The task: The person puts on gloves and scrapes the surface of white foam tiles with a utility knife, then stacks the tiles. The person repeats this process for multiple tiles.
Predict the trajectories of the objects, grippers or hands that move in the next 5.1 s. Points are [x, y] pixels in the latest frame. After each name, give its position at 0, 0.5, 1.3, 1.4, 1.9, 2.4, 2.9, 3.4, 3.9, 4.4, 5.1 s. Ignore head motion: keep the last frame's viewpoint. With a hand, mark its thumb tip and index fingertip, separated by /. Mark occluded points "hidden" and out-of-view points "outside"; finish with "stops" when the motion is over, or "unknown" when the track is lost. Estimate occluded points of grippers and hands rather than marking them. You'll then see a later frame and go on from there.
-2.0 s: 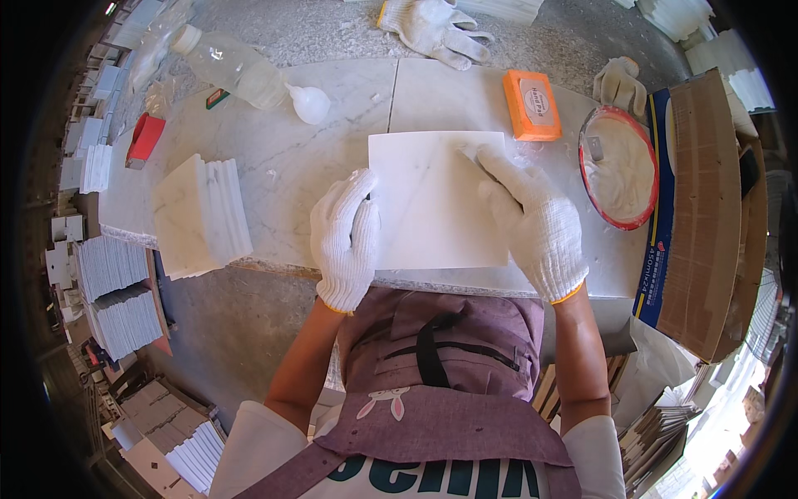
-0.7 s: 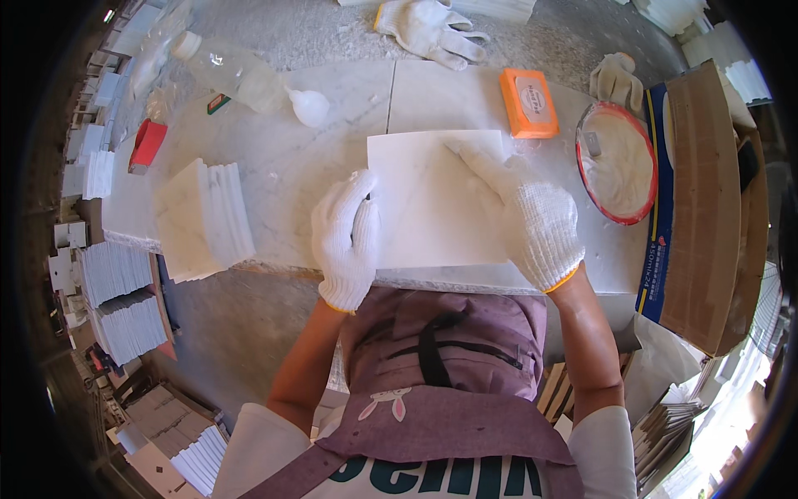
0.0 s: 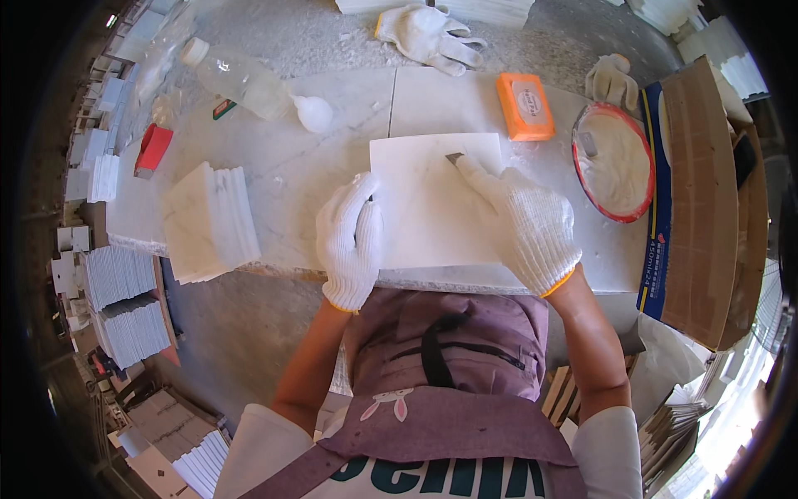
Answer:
utility knife blade: [458, 161] [451, 152] [535, 200] [536, 199] [534, 207] [531, 207] [527, 203] stops
small white squeeze bottle: [313, 114] [313, 114] [311, 116] [312, 116] [299, 118] [300, 118] [300, 120] [381, 129] [401, 134] [415, 139] [419, 142]
left hand: [364, 210]/[367, 185] [366, 208]/[366, 186] [329, 127]/[295, 115] [327, 123]/[300, 114] [317, 122]/[317, 119] [318, 122]/[313, 118] [317, 124]/[309, 116] [377, 142]/[370, 112] [388, 145]/[385, 110] [406, 146]/[407, 114] [404, 150]/[410, 115]
right hand: [485, 200]/[468, 161] [476, 189]/[464, 156] [531, 231]/[544, 199] [537, 233]/[547, 200] [536, 240]/[546, 205] [525, 241]/[538, 209] [522, 238]/[536, 206] stops

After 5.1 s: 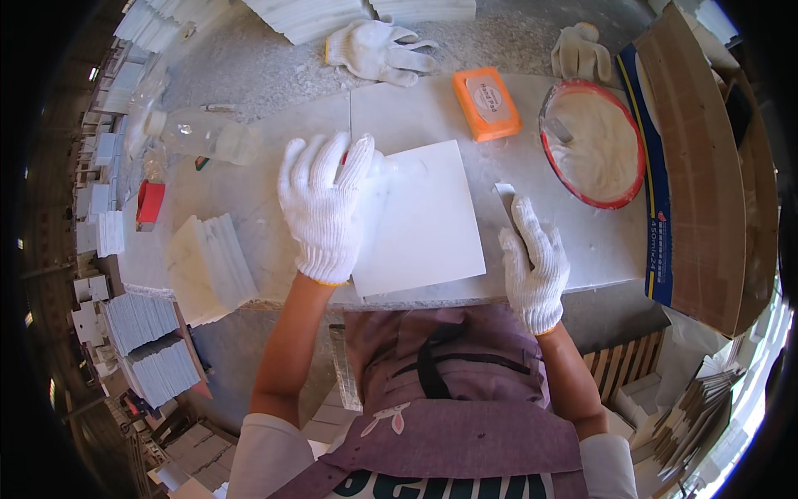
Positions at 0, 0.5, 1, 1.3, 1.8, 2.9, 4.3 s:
small white squeeze bottle: [374, 166] [377, 166] [378, 166] [379, 167] [378, 167] [294, 140] [302, 142]
left hand: [368, 173]/[364, 138] [365, 166]/[368, 144] [364, 169]/[370, 144] [359, 170]/[370, 144] [358, 172]/[369, 146] [314, 149]/[292, 137] [321, 152]/[279, 136]
right hand: [503, 238]/[516, 203] [503, 236]/[516, 202] [504, 237]/[517, 201] [504, 237]/[517, 202] [503, 237]/[516, 202] [518, 233]/[527, 200] [522, 229]/[534, 194]

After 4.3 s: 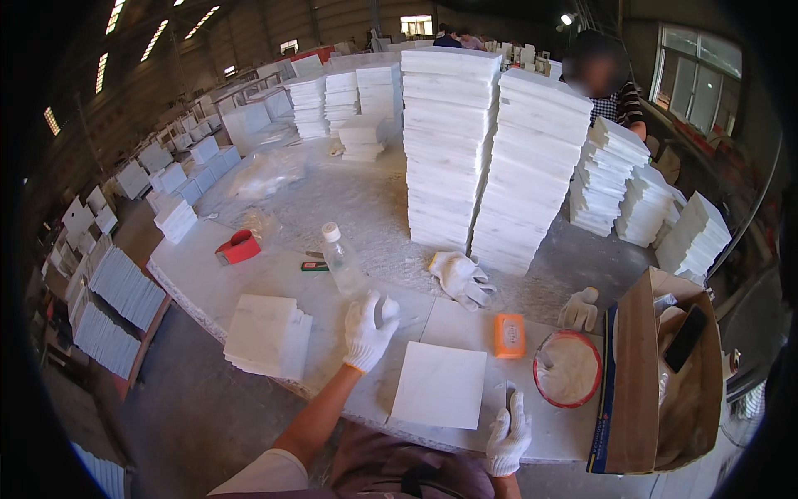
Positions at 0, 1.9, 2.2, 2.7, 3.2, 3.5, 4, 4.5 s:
utility knife blade: [510, 395] [510, 383] [510, 383] [510, 384] [512, 383] [513, 384] [501, 383] [500, 381]
left hand: [393, 321]/[374, 295] [435, 346]/[433, 334] [437, 345]/[433, 334] [435, 345]/[433, 334] [437, 344]/[434, 334] [438, 344]/[435, 335] [431, 342]/[428, 333] [426, 342]/[423, 333]
right hand: [504, 414]/[519, 394] [504, 402]/[519, 383] [504, 401]/[513, 384] [506, 401]/[514, 385] [507, 400]/[515, 385] [508, 401]/[516, 387] [497, 398]/[504, 387] [494, 398]/[503, 387]

